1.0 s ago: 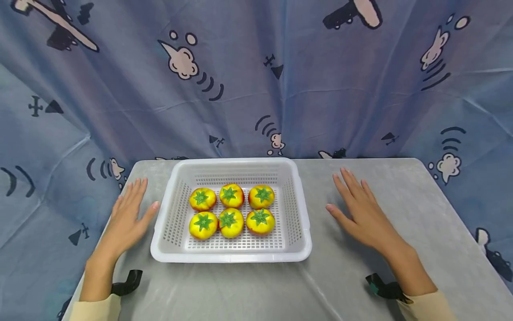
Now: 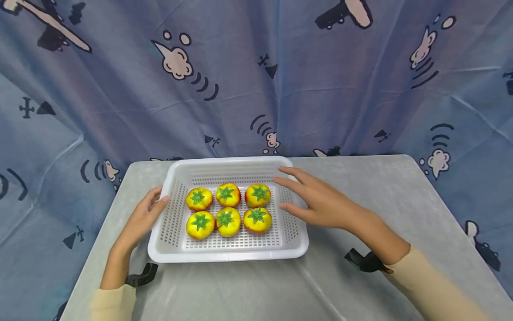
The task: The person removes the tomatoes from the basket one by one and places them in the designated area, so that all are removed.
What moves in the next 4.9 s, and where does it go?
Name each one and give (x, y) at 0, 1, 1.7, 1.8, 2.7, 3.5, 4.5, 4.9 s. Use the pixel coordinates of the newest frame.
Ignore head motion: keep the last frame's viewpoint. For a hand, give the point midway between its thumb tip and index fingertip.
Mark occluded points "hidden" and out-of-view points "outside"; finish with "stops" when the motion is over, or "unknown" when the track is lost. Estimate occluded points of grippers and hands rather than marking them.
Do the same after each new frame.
yellow tomato with green top: (257, 220) (257, 220) (256, 223) (256, 222) (258, 219) (273, 199) (307, 187) (316, 186)
right hand: (286, 193) (257, 211) (255, 226) (256, 228) (261, 223) (275, 201) (309, 185) (319, 185)

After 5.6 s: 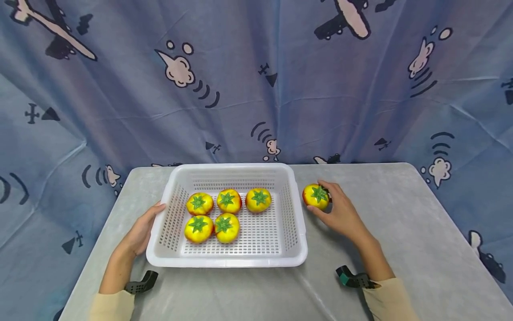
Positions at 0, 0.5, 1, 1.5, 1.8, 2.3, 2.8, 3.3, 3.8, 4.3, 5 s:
right hand: (323, 194) (322, 197) (321, 198) (322, 197) (324, 193) (325, 194) (327, 192) (322, 188) (296, 182) (270, 188) (260, 196)

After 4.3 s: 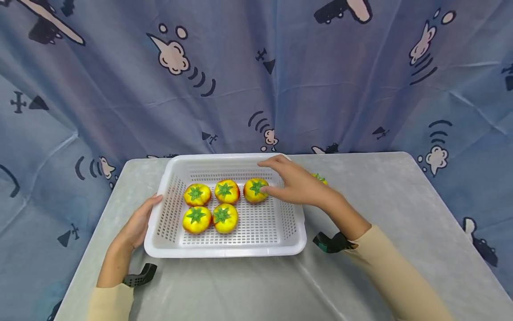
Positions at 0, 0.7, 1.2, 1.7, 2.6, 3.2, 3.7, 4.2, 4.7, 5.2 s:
yellow tomato with green top: (256, 191) (256, 191) (254, 191) (253, 192) (256, 186) (271, 180) (295, 184) (317, 187) (330, 183) (335, 183)
right hand: (269, 179) (258, 187) (258, 192) (256, 191) (260, 187) (275, 181) (300, 183) (322, 186) (337, 182) (341, 181)

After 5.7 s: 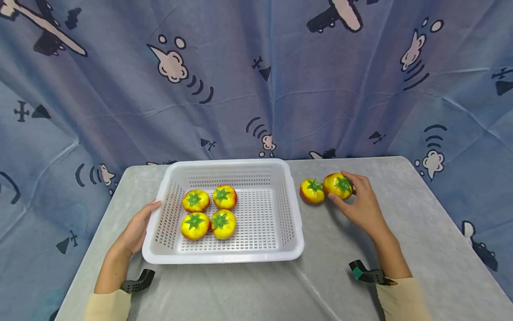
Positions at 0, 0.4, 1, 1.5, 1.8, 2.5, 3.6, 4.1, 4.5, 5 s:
right hand: (345, 184) (347, 186) (346, 190) (346, 189) (346, 189) (347, 187) (329, 176) (300, 174) (274, 176) (255, 179)

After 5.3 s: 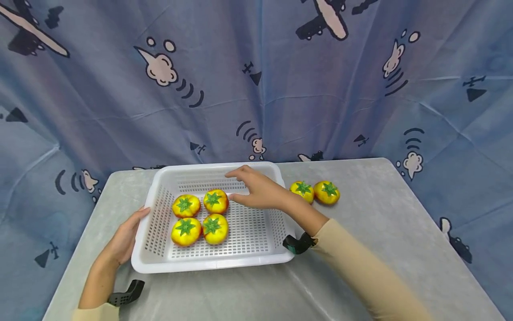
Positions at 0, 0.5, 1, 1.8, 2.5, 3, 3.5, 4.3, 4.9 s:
yellow tomato with green top: (216, 202) (216, 202) (215, 202) (216, 201) (216, 200) (216, 199) (217, 197) (224, 188) (249, 183)
right hand: (236, 187) (224, 194) (218, 197) (218, 200) (219, 198) (220, 199) (221, 197) (229, 188) (253, 182)

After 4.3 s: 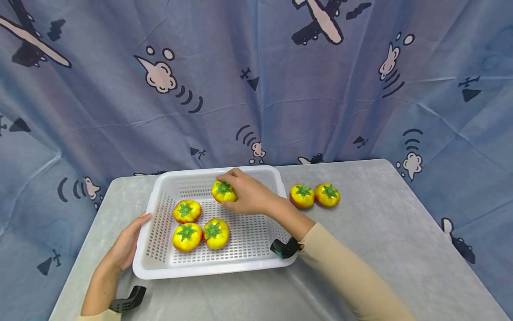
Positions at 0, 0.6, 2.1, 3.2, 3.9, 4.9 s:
yellow tomato with green top: (224, 192) (248, 186) (303, 190) (334, 181) (349, 183) (352, 193)
right hand: (229, 192) (253, 186) (309, 189) (339, 178) (355, 179) (355, 190)

